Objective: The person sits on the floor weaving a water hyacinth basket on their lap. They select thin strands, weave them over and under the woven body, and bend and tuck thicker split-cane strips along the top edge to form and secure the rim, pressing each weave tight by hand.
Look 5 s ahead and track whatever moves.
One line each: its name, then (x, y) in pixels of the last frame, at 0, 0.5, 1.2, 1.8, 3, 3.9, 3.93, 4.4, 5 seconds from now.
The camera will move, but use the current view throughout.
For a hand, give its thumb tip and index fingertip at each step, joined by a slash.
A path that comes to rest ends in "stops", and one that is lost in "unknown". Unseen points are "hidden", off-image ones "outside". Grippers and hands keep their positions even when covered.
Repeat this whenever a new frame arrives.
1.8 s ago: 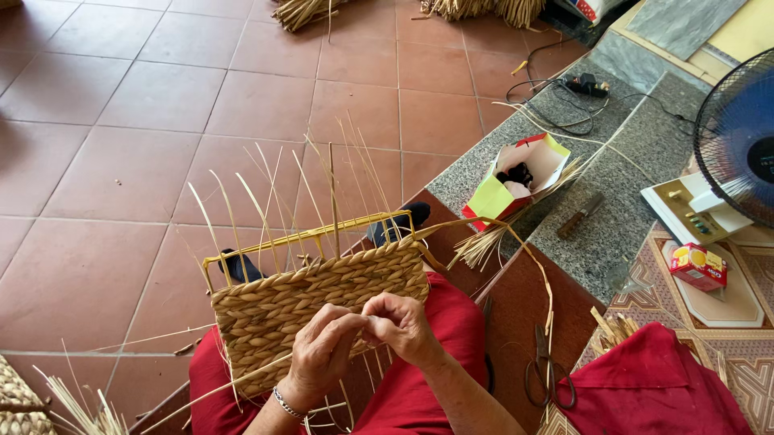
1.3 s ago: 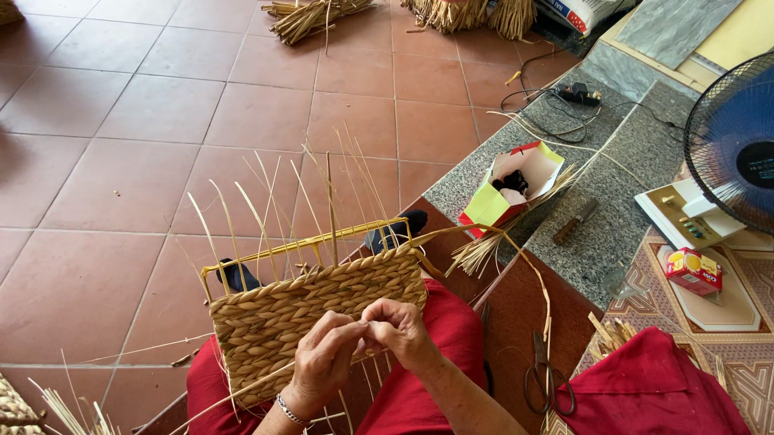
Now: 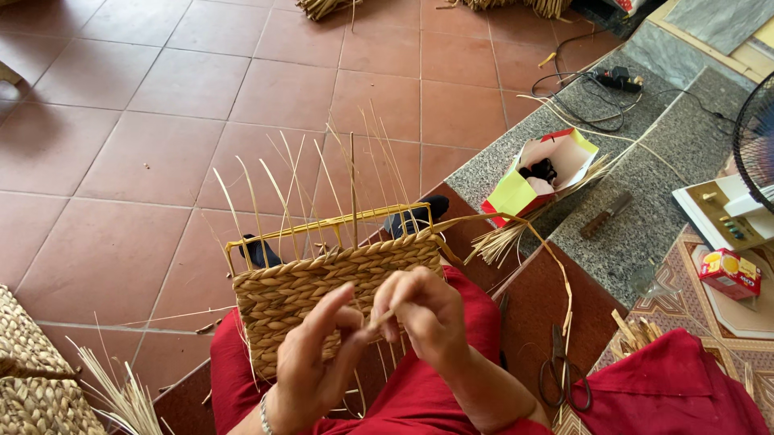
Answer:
woven basket with yellow wire frame: (336, 290) (336, 290) (336, 290) (336, 290) (336, 290) (336, 290) (336, 290) (336, 290) (357, 295)
thin pale cane strip: (375, 323) (243, 366) (256, 377) (420, 282) (437, 254) (444, 242) (444, 241) (525, 229) (523, 262)
shorter water hyacinth strand: (450, 254) (450, 254) (450, 254) (450, 254) (450, 254) (450, 254) (450, 254) (450, 254) (497, 239)
left hand: (364, 336)/(342, 288) outside outside/(362, 421) (369, 341)/(366, 329) (367, 310)/(362, 307) (379, 310)/(384, 301) (379, 311)/(383, 303) (355, 369)/(359, 362) (455, 276)/(461, 267)
right hand: (397, 298)/(400, 308) outside (502, 397)/(480, 402) (484, 193)/(479, 197) (398, 291)/(386, 293) (427, 246)/(420, 247) (427, 246)/(420, 247) (493, 235)/(490, 231) (511, 294)/(510, 290)

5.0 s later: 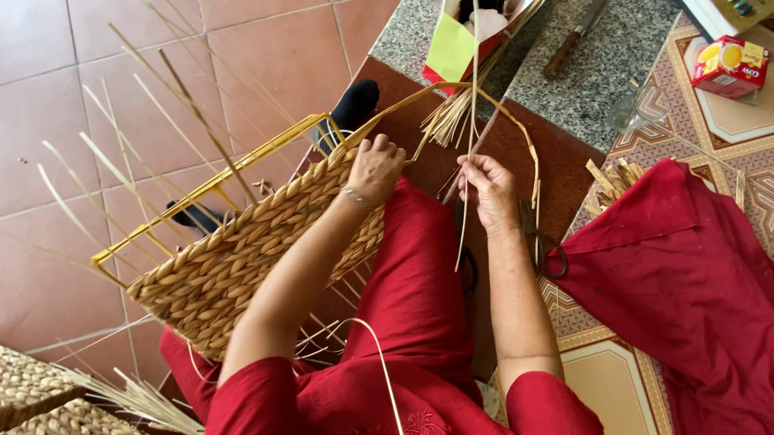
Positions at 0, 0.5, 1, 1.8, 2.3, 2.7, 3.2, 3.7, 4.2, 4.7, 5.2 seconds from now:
woven basket with yellow wire frame: (260, 248) (273, 232) (273, 232) (261, 235) (263, 236) (255, 243) (253, 243) (247, 241) (248, 240) (247, 239) (238, 242)
thin pale cane strip: (473, 121) (508, 172) (421, 154) (371, 180) (364, 183) (359, 173) (362, 176) (364, 175) (364, 178) (369, 187) (369, 188)
long water hyacinth strand: (490, 99) (490, 99) (490, 99) (490, 99) (443, 98) (170, 106) (233, 329) (277, 343) (299, 347) (301, 340) (308, 300)
shorter water hyacinth strand: (401, 124) (441, 87) (385, 117) (452, 159) (447, 152) (426, 139) (419, 138) (346, 95) (326, 108) (278, 206) (209, 241)
left hand: (397, 165)/(402, 151) (400, 100)/(395, 89) (383, 71)/(400, 36) (361, 128)/(357, 127) (345, 130)/(339, 127) (276, 169)/(297, 170) (316, 209)/(322, 199) (322, 151)/(320, 127) (327, 143)/(302, 123) (232, 238)/(252, 240) (275, 253)/(285, 249)
right hand: (466, 164)/(464, 160) (495, 183)/(498, 173) (411, 159)/(419, 139) (354, 167)/(352, 156) (352, 165)/(360, 155) (347, 143)/(353, 144) (341, 128)/(342, 132) (336, 116)/(322, 124) (331, 119)/(325, 128) (329, 119)/(340, 113) (339, 149)/(323, 139)

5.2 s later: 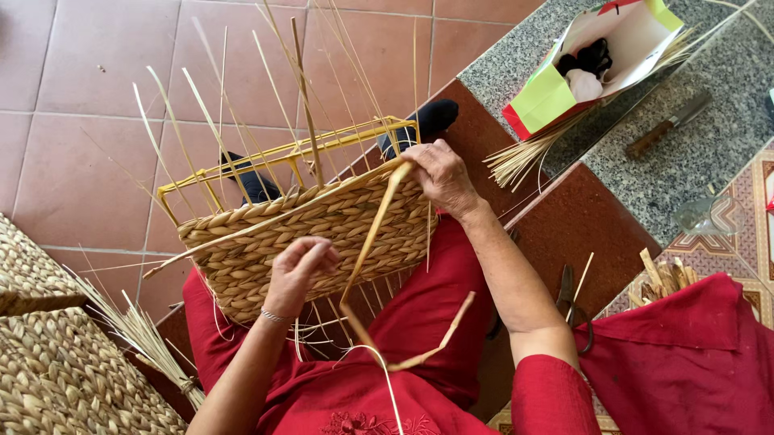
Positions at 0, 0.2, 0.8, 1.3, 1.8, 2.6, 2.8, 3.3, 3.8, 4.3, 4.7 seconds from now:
long water hyacinth strand: (345, 302) (348, 271) (369, 269) (289, 259) (231, 220) (240, 245) (244, 239) (256, 273) (325, 266) (326, 260) (241, 254)
shorter water hyacinth strand: (278, 217) (263, 206) (273, 260) (271, 285) (360, 219) (245, 194) (248, 167) (245, 159) (260, 192) (267, 219) (253, 227)
left hand: (321, 243)/(330, 242) (340, 196)/(344, 188) (404, 152)/(390, 140) (359, 162)/(384, 148) (328, 182)/(324, 182) (297, 179)/(308, 174) (327, 169)/(322, 153) (374, 142)/(377, 144) (337, 181)/(335, 152) (335, 197)/(331, 196) (322, 208)/(319, 219)
right hand: (414, 165)/(403, 152) (409, 150)/(409, 138) (414, 147)/(412, 143) (405, 148)/(405, 146) (399, 151)/(401, 151) (399, 155)/(390, 142) (399, 161)/(391, 150) (396, 150)/(394, 146) (391, 163)/(389, 161) (388, 149)/(393, 148) (379, 153)/(373, 148)

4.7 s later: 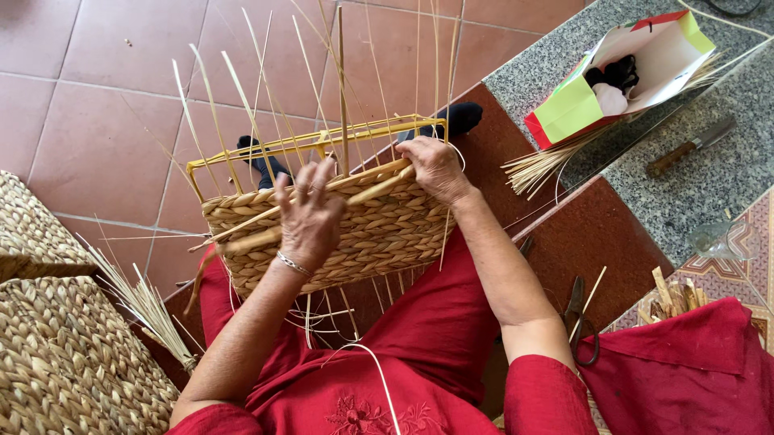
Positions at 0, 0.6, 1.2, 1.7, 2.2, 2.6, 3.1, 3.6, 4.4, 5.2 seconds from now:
thin pale cane strip: (447, 217) (448, 217) (445, 230) (446, 235) (443, 251) (445, 241) (444, 244) (443, 253) hidden hidden
long water hyacinth strand: (260, 239) (268, 98) (255, 174) (265, 212) (257, 218) (261, 216) (272, 227) (255, 230) (258, 231) (286, 120)
shorter water hyacinth strand: (272, 214) (293, 210) (341, 268) (349, 257) (281, 260) (257, 125) (256, 124) (254, 189) (268, 200) (258, 190)
left hand: (342, 201)/(338, 212) (388, 152)/(383, 150) (390, 183)/(395, 169) (345, 193)/(351, 190) (345, 224)/(342, 219) (349, 171)/(356, 165) (355, 167)/(365, 170) (322, 177)/(324, 172) (334, 225)/(327, 208) (372, 153)/(368, 153)
right hand: (403, 152)/(398, 146) (412, 156)/(409, 155) (397, 155)/(396, 155) (396, 154)/(404, 158) (384, 152)/(380, 149) (390, 164)/(383, 155) (388, 156)/(384, 154) (380, 166)/(382, 164) (376, 152)/(368, 149) (381, 160)/(377, 155)

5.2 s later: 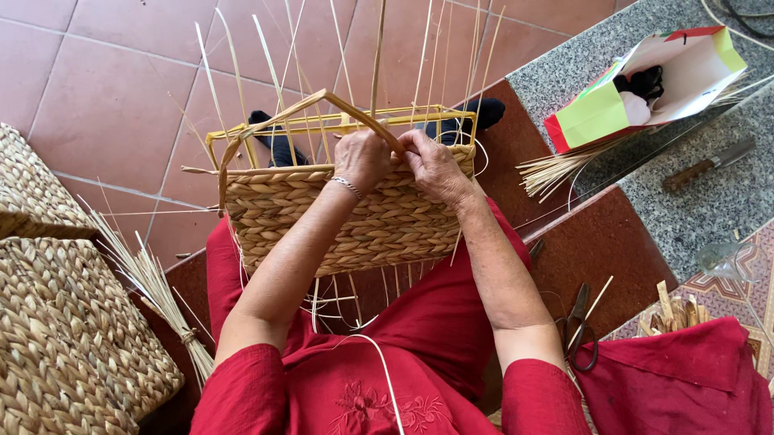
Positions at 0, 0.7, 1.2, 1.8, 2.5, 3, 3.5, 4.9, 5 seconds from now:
long water hyacinth strand: (308, 100) (252, 164) (258, 208) (251, 212) (270, 238) (248, 256) (245, 250) (246, 260) (245, 254)
shorter water hyacinth strand: (272, 170) (350, 197) (356, 196) (265, 167) (301, 116) (254, 201) (395, 90) (275, 191) (275, 197)
left hand: (391, 142)/(386, 142) (345, 170)/(343, 142) (339, 185)/(334, 177) (326, 161)/(338, 160) (354, 167)/(360, 172) (325, 181)/(322, 173) (332, 184)/(323, 185) (321, 229)/(316, 222) (317, 219)/(316, 212)
right hand: (401, 150)/(397, 145) (389, 159)/(387, 157) (389, 143)/(390, 142) (381, 165)/(376, 156) (382, 151)/(381, 149) (367, 172)/(367, 165) (366, 152)/(373, 148) (357, 164)/(355, 162) (363, 166)/(354, 161)

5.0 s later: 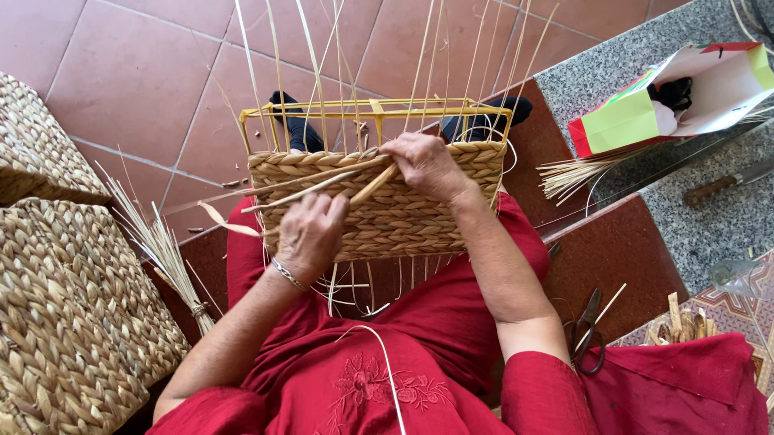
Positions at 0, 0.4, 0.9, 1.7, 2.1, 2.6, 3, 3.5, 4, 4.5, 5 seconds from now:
long water hyacinth strand: (266, 234) (276, 83) (296, 69) (428, 118) (414, 124) (323, 140) (269, 172) (238, 169) (275, 108) (280, 156) (347, 177)
shorter water hyacinth strand: (302, 180) (301, 143) hidden hidden hidden (327, 174) (327, 174) (327, 174) (338, 141) (348, 107) (355, 100)
left hand: (338, 206)/(338, 199) (378, 162)/(387, 153) (379, 134)/(374, 132) (356, 148)/(360, 131) (334, 152)/(335, 150) (272, 138)/(281, 150) (231, 143)/(246, 151) (300, 184)/(287, 178) (245, 136)/(250, 109) (334, 189)/(337, 183) (351, 138)/(360, 146)
right hand: (389, 156)/(381, 151) (391, 141)/(387, 134) (380, 139)/(387, 144) (393, 144)/(394, 135) (449, 132)/(448, 131) (498, 145)/(491, 147) (496, 141)/(492, 148) (433, 155)/(425, 134) (378, 150)/(377, 147) (378, 148)/(377, 142) (380, 144)/(374, 134)

